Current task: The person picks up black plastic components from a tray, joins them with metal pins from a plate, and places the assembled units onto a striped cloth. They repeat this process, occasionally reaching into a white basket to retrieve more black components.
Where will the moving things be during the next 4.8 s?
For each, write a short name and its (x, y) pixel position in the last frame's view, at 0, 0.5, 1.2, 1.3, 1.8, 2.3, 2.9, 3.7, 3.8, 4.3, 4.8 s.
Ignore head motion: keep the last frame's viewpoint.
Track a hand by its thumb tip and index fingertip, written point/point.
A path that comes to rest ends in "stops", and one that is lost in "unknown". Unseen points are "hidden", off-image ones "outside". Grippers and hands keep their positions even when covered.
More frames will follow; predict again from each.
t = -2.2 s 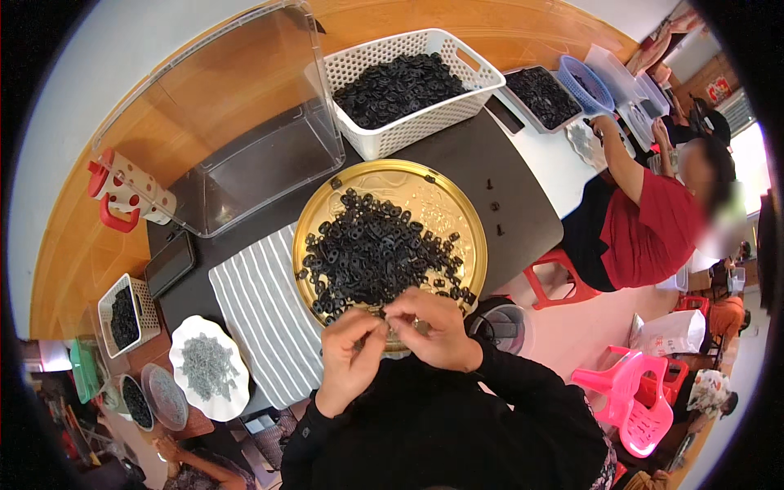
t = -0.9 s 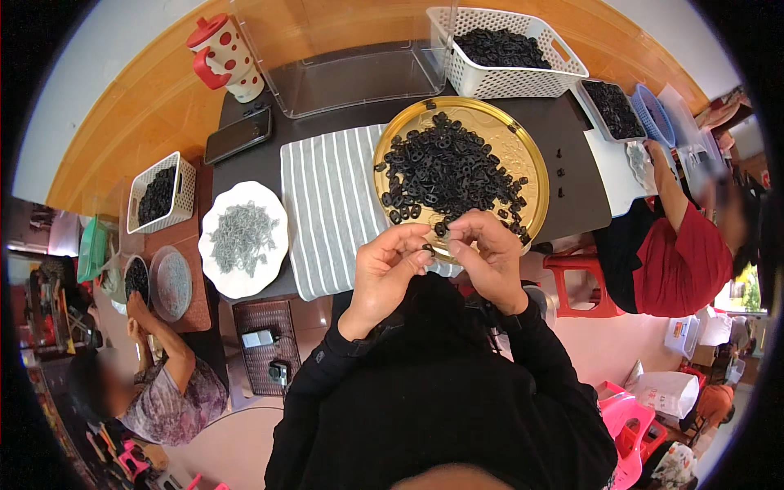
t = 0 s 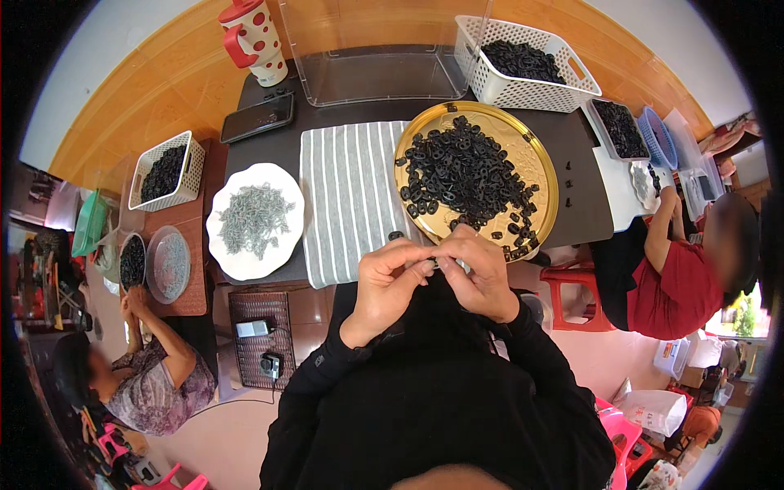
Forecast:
small black plastic insert: (432, 260) (376, 260) (369, 258) (368, 258) (379, 259) (383, 257) (388, 256) (393, 255) (393, 255) (397, 258) (400, 265)
black oval plastic shell: (396, 235) (396, 235) (396, 235) (396, 235) (400, 238) (405, 242) (397, 250) (396, 252) (397, 254) (400, 258) (402, 265)
left hand: (427, 264)/(439, 251) (373, 266)/(376, 249) (368, 264)/(370, 247) (368, 265)/(369, 247) (379, 267)/(380, 249) (385, 267)/(385, 245) (387, 266)/(387, 244) (390, 264)/(389, 242) (392, 265)/(389, 244) (391, 267)/(393, 246) (393, 275)/(394, 252)
right hand: (445, 258)/(437, 252) (417, 248)/(410, 235) (424, 235)/(414, 224) (418, 233)/(405, 221) (414, 259)/(401, 244) (416, 242)/(407, 231) (407, 250)/(400, 242) (400, 268)/(396, 242) (399, 271)/(395, 242) (405, 268)/(398, 245) (408, 274)/(400, 250)

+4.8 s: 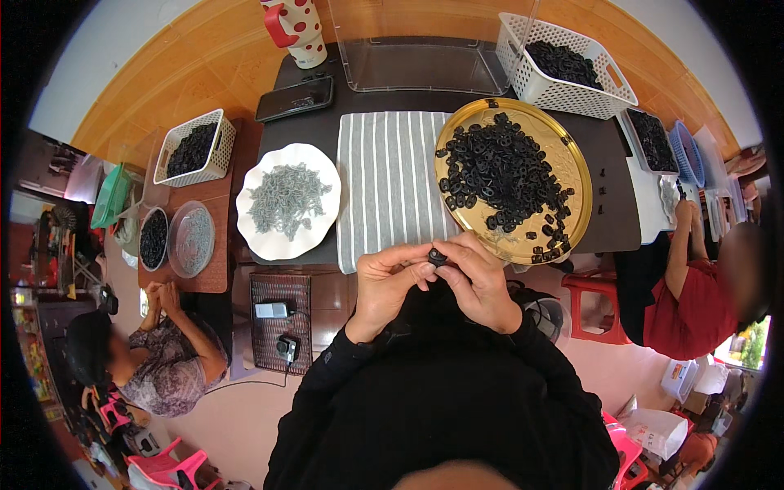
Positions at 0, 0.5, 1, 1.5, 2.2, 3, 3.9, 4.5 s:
left hand: (427, 266)/(430, 244) (432, 270)/(434, 248) (439, 265)/(441, 246) (429, 260)/(433, 239) (419, 246)/(422, 231) (435, 246)/(440, 231) (450, 257)/(455, 244) (426, 237)/(426, 233)
right hand: (442, 267)/(437, 242) (447, 268)/(441, 245) (453, 263)/(449, 244) (601, 73)/(599, 76) (584, 104)/(586, 104) (581, 98)/(578, 106) (493, 230)/(494, 226) (496, 192)/(487, 182)

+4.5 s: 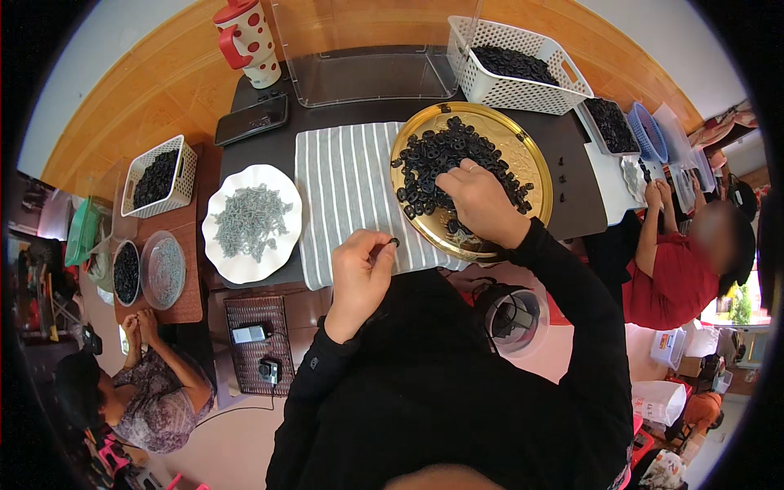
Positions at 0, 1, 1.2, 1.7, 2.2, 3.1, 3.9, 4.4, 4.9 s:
black oval plastic shell: (393, 243) (381, 233) (379, 231) (379, 231) (379, 231) (379, 231) (379, 231) (379, 231) (376, 238)
small black plastic insert: hidden hidden hidden hidden (431, 236) (422, 246) (406, 248) (372, 248) (360, 253)
left hand: (389, 246)/(388, 242) (428, 224)/(433, 213) (438, 217)/(447, 203) (438, 220)/(441, 214) (430, 239)/(436, 232) (413, 250)/(420, 228) (397, 249)/(397, 240) (368, 251)/(370, 241) (356, 252)/(359, 238)
right hand: (454, 194)/(444, 185) (486, 211)/(483, 208) (490, 228)/(488, 225) (479, 239)/(476, 235) (448, 234)/(446, 233) (429, 240)/(423, 240) (415, 251)/(408, 249) (397, 250)/(391, 245) (393, 245)/(384, 236)

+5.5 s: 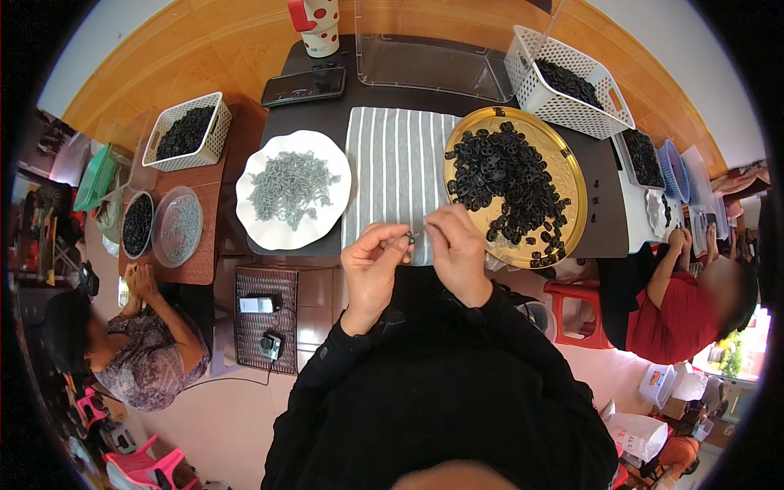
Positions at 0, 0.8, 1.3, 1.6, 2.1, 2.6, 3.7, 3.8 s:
black oval plastic shell: (429, 227) (440, 230) (437, 231) (435, 236) (435, 241) stops
small black plastic insert: (410, 236) (428, 240) (426, 240) (430, 241) stops
left hand: (405, 241)/(408, 227) (425, 245)/(429, 225) (423, 244)/(427, 224) (425, 245)/(428, 225) (429, 253)/(430, 226) (426, 253)/(431, 230) stops
right hand: (438, 229)/(435, 221) (451, 235)/(449, 232) (444, 240)/(444, 237) (444, 241)/(444, 239) (437, 257)/(440, 238) (436, 258)/(441, 236) (447, 246)/(444, 240) (447, 246)/(444, 241)

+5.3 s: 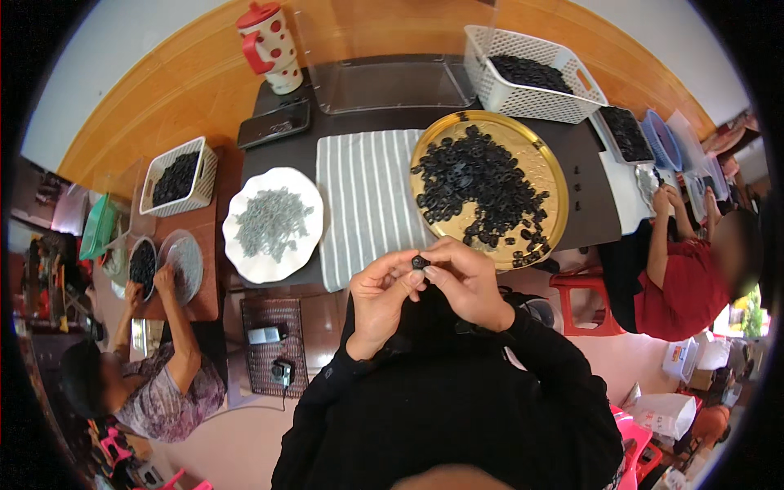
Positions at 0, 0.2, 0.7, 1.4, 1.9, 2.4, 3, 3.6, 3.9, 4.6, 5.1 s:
left hand: (418, 274)/(414, 249) (414, 270)/(411, 241) (412, 270)/(414, 253) (439, 270)/(444, 258) (439, 257)/(444, 253) (403, 242)/(412, 234) (435, 256)/(436, 243) (366, 249)/(370, 233) (377, 252)/(379, 238) (400, 245)/(406, 230) (399, 245)/(403, 239)
right hand: (430, 267)/(429, 255) (508, 173)/(505, 159) (498, 187)/(495, 176) (488, 228)/(488, 223) (472, 259)/(474, 252) (488, 241)/(481, 236) (492, 232)/(491, 228) (508, 237)/(509, 234) (495, 244)/(493, 240) (486, 246)/(482, 237) (499, 228)/(498, 225)

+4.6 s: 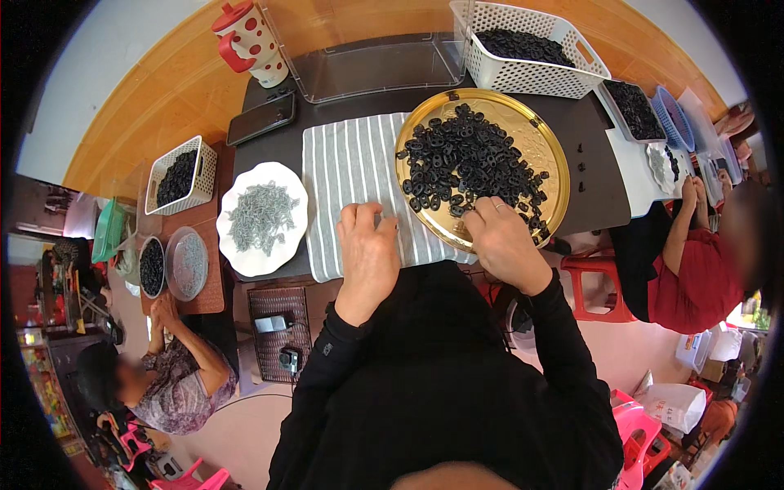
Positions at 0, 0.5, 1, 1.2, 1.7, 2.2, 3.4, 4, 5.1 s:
small black plastic insert: hidden hidden (406, 250) (407, 254) (409, 260) (410, 262) (406, 262) (389, 248) (361, 254)
small metal spring pin: hidden (480, 213) (418, 239) (410, 249) (410, 254) (410, 259) (406, 259) (389, 252) (361, 259)
left hand: (388, 233)/(393, 218) (388, 233)/(391, 227) (399, 254)/(404, 217) (397, 256)/(398, 214) (398, 261)/(400, 224) (400, 262)/(402, 226) (395, 260)/(394, 236) (392, 262)/(388, 248) (352, 255)/(353, 252)
right hand: (479, 232)/(474, 222) (490, 213)/(489, 210) (424, 238)/(423, 236) (415, 246)/(414, 244) (416, 250)/(414, 249) unknown

